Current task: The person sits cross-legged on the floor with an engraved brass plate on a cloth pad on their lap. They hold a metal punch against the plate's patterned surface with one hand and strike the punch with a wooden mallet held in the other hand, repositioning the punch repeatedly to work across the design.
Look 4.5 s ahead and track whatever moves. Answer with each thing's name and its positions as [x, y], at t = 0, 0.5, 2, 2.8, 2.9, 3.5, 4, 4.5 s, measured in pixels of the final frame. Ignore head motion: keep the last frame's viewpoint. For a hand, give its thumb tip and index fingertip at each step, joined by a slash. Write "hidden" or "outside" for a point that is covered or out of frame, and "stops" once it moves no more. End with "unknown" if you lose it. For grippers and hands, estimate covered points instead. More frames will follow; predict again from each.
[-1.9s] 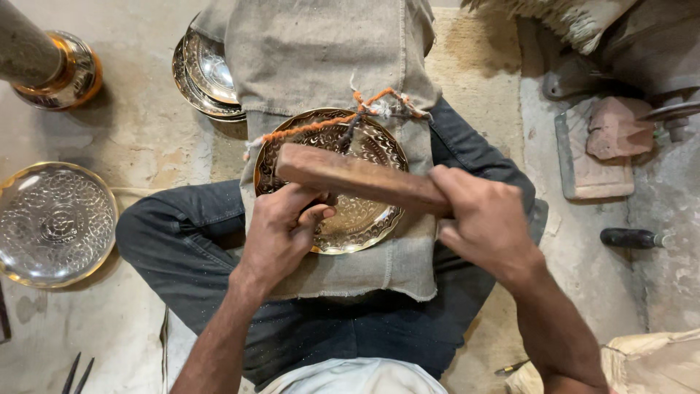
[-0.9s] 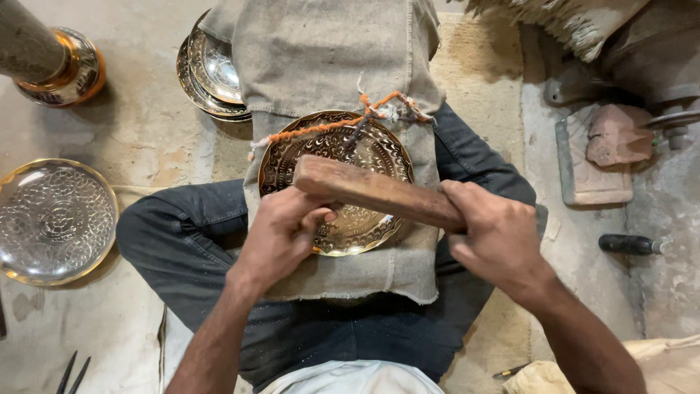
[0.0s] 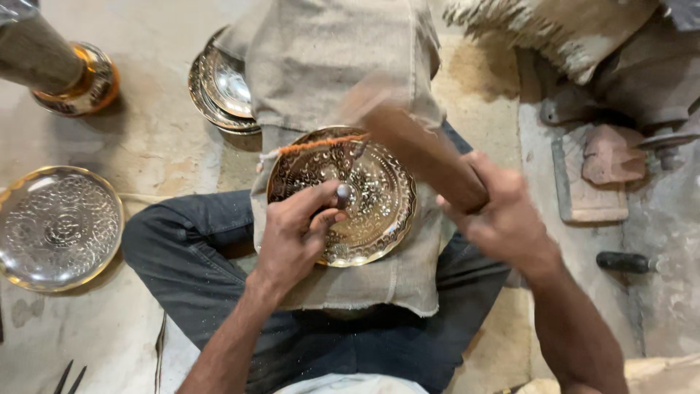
wooden mallet: [418, 150] [385, 174] [396, 212] [377, 166] [369, 206] [377, 162] [374, 165] [378, 174]
metal punch: [342, 196] [344, 193] [323, 205] [323, 198] [319, 208] [324, 201] stops
left hand: [326, 214]/[338, 186] [331, 208]/[342, 183] [320, 224]/[322, 189] [316, 217]/[320, 185] [317, 217]/[320, 184] [315, 222]/[321, 190] [324, 222]/[324, 190] [316, 225]/[324, 189]
right hand: [443, 203]/[450, 172] [459, 216]/[454, 176] [438, 286]/[430, 247] [424, 238]/[425, 212] [423, 263]/[426, 233] [438, 243]/[437, 205] [432, 241]/[435, 213] [431, 249]/[438, 221]

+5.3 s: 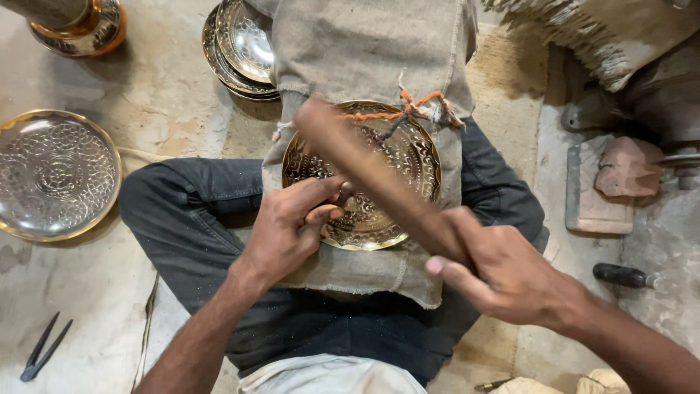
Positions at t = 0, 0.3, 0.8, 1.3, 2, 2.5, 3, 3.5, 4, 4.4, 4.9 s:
wooden mallet: [385, 184] [425, 128] [462, 84] [480, 120] [467, 134] [409, 168] [435, 126] [399, 153] [411, 170] [405, 151] [422, 133]
metal punch: [345, 193] [275, 157] [381, 178] [384, 182] [382, 177] [370, 182] [377, 173] [377, 174] [367, 182] [358, 185] [361, 185]
left hand: [329, 208]/[342, 187] [293, 180]/[279, 143] [371, 197]/[386, 169] [371, 195]/[391, 170] [373, 196]/[383, 166] [373, 197]/[384, 169] [366, 189]/[377, 161] [366, 188]/[377, 164] [366, 189]/[376, 170] [350, 201]/[363, 169] [353, 203]/[363, 172]
right hand: [436, 265]/[444, 235] [425, 221]/[456, 201] [442, 160]/[478, 139] [460, 185]/[495, 155] [469, 199]/[499, 164] [482, 226]/[476, 177] [477, 185]/[488, 148] [490, 214]/[476, 156] [486, 225]/[478, 175] [451, 238]/[470, 182] [470, 230]/[483, 172]

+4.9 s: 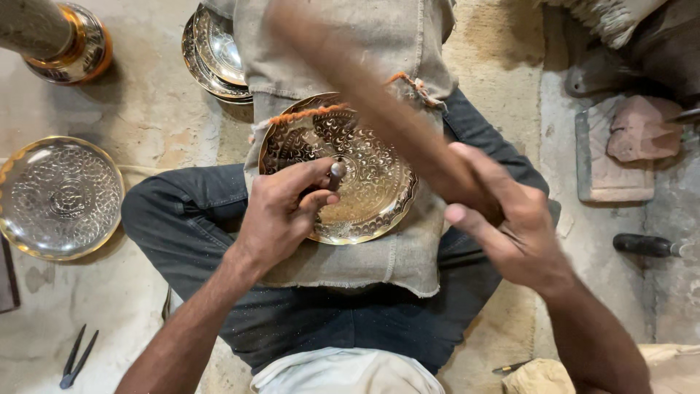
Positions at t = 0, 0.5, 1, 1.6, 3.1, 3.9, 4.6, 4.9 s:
wooden mallet: [388, 115] [384, 145] [376, 160] [375, 114] [397, 132] [391, 169] [418, 169] [382, 158]
metal punch: [336, 175] [336, 177] [337, 179] [335, 173] [342, 168] [333, 177] [350, 169] [341, 175]
right hand: [447, 211]/[457, 148] [443, 230]/[451, 168] [438, 249]/[442, 185] [446, 218]/[466, 150] [447, 229]/[460, 166] [451, 244]/[454, 195] [444, 237]/[453, 179] [440, 238]/[445, 182]

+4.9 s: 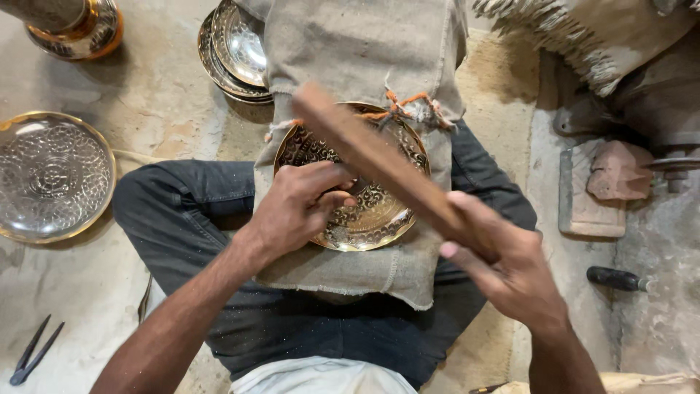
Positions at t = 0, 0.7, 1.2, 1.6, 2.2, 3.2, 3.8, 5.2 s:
wooden mallet: [394, 173] [414, 157] [393, 182] [448, 150] [397, 177] [397, 200] [432, 186] [392, 176]
metal punch: [354, 185] [362, 180] [355, 186] [337, 174] [347, 176] [346, 183] [353, 178] [338, 183]
left hand: [353, 197]/[363, 169] [349, 194]/[361, 176] [338, 189]/[363, 173] [339, 188]/[350, 167] [340, 191]/[347, 174] [325, 191]/[352, 168] [325, 190]/[355, 169] [318, 187]/[344, 160]
right hand: [442, 255]/[452, 201] [451, 262]/[467, 208] [451, 266]/[455, 215] [465, 266]/[488, 214] [435, 265]/[453, 239] [429, 278]/[448, 250] [429, 271]/[452, 250] [459, 220]/[456, 183]

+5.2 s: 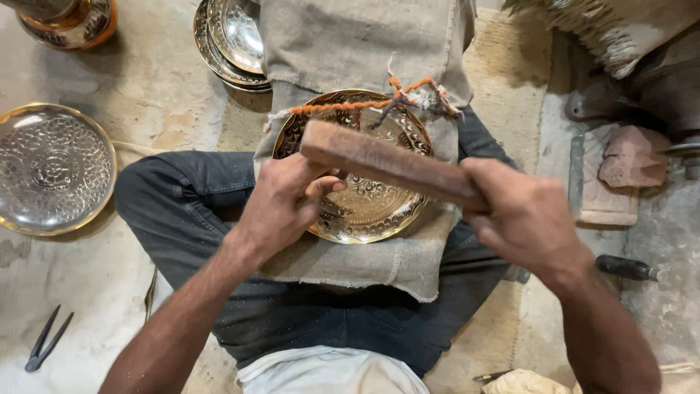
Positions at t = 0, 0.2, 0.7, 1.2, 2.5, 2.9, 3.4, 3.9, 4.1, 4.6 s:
wooden mallet: [396, 166] [393, 162] [413, 132] [355, 93] [401, 92] [356, 151] [364, 150] [370, 141] [374, 137] [453, 90]
metal punch: [340, 175] [334, 172] [323, 173] [323, 171] [326, 173] [330, 179] [330, 175] [332, 175] [334, 178] [285, 162]
left hand: [319, 179]/[346, 151] [318, 179]/[347, 155] [325, 192]/[328, 163] [316, 190]/[325, 156] [325, 193]/[326, 159] [326, 193]/[324, 173] [328, 194]/[327, 173] [323, 195]/[332, 166] [323, 199]/[333, 174] [302, 186]/[299, 152]
right hand: [465, 211]/[462, 174] [463, 223]/[462, 172] [439, 224]/[466, 170] [444, 159]/[444, 108] [452, 173]/[467, 136] [459, 203]/[452, 176] [450, 210]/[452, 185] [451, 210]/[460, 168] [456, 213]/[465, 167] [434, 162]/[470, 131]

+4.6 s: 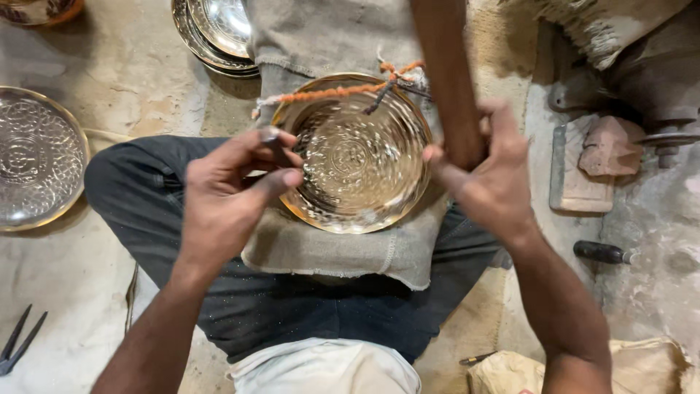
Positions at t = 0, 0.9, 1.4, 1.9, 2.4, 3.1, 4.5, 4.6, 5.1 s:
wooden mallet: [448, 74] [389, 165] [410, 159] [434, 138] [403, 176] [397, 121] [465, 134] [385, 144] [384, 149]
metal punch: [277, 148] [355, 181] [360, 173] [362, 174] [357, 182] [345, 167] [350, 166] stops
left hand: [294, 174]/[291, 138] [347, 189]/[365, 164] [351, 191]/[357, 177] [347, 189]/[364, 165] [347, 191]/[363, 169] [344, 186]/[351, 157] [345, 187]/[351, 163] stops
right hand: [428, 148]/[464, 117] [455, 232]/[466, 212] [466, 221]/[477, 194] [474, 226]/[480, 196] [455, 238]/[467, 206] [452, 179]/[463, 138] [460, 187]/[477, 141] [473, 208]/[468, 161] [464, 218]/[463, 169]

